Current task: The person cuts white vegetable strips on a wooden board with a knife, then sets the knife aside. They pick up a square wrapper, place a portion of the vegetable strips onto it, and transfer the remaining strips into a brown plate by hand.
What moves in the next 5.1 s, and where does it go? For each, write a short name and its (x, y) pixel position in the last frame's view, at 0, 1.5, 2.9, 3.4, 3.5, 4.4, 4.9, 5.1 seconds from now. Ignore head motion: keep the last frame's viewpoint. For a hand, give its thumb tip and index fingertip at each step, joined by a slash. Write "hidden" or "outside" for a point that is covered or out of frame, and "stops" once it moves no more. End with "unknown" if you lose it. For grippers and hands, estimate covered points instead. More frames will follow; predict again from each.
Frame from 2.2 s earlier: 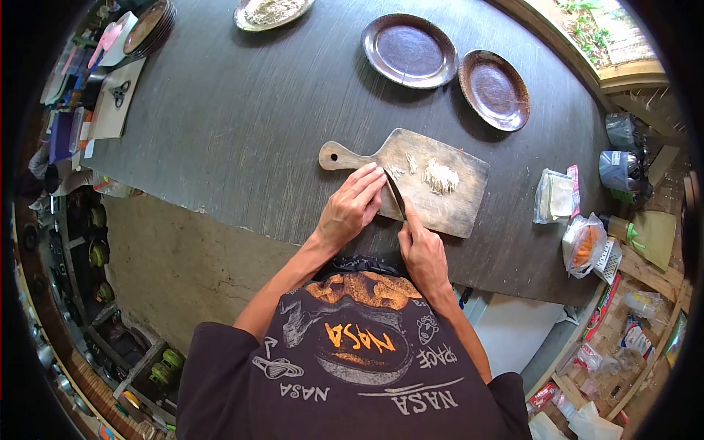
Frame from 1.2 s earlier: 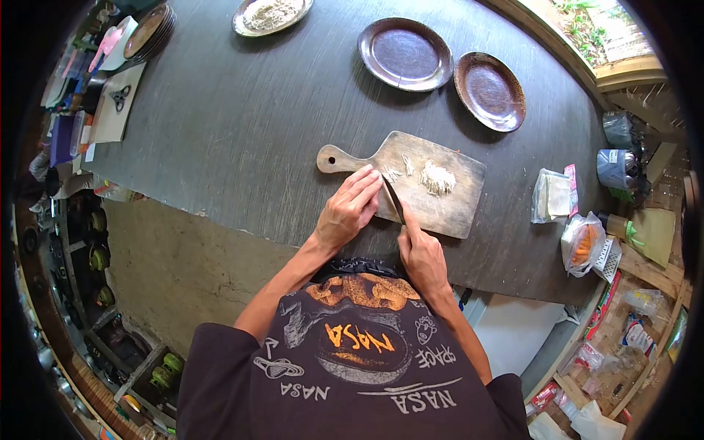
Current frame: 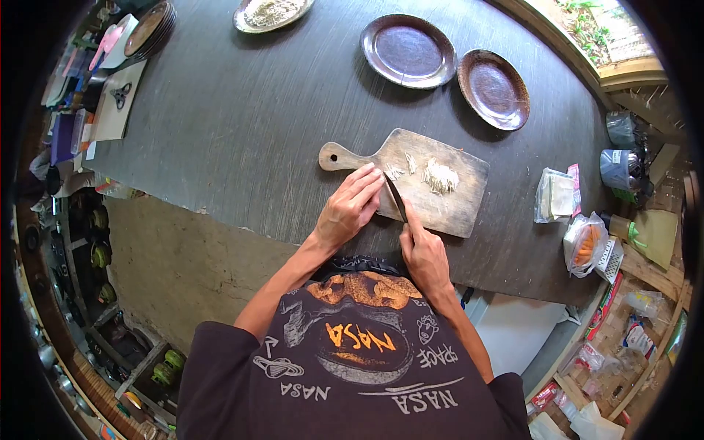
kitchen knife: (398, 201) (423, 195) (403, 201) stops
right hand: (404, 229)/(407, 194) (419, 225)/(431, 193) (407, 233)/(413, 198) (404, 227)/(410, 192) (405, 230)/(411, 195) (405, 232)/(411, 197) (406, 236)/(411, 202) (404, 230)/(411, 196)

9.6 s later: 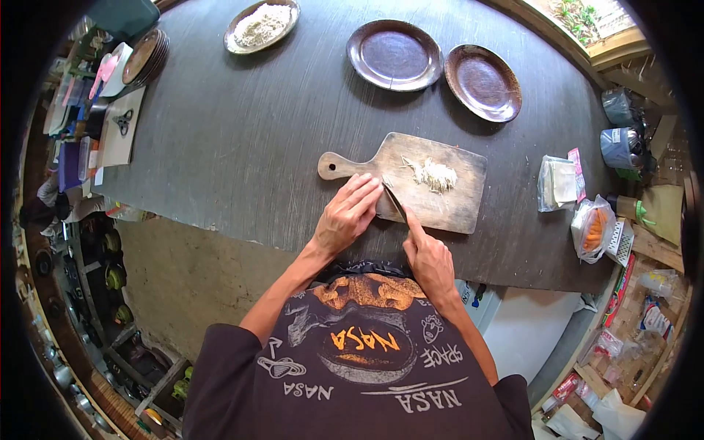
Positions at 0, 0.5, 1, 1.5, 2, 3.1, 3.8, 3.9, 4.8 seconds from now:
kitchen knife: (398, 207) (401, 212) (399, 208) (402, 210) (393, 212) (417, 193) (415, 202) (423, 203) (541, 231)
left hand: (372, 201)/(381, 185) (373, 202)/(381, 185) (375, 202)/(381, 185) (375, 203)/(381, 185) (375, 196)/(382, 180) (400, 172)/(410, 154) (410, 178)/(420, 162) (410, 180)/(419, 164) (535, 228)/(547, 218)
right hand: (409, 237)/(408, 201) (409, 242)/(411, 207) (408, 237)/(407, 201) (407, 240)/(412, 206) (396, 238)/(404, 207) (404, 221)/(427, 187) (407, 234)/(427, 199) (410, 237)/(430, 201) (532, 236)/(542, 232)

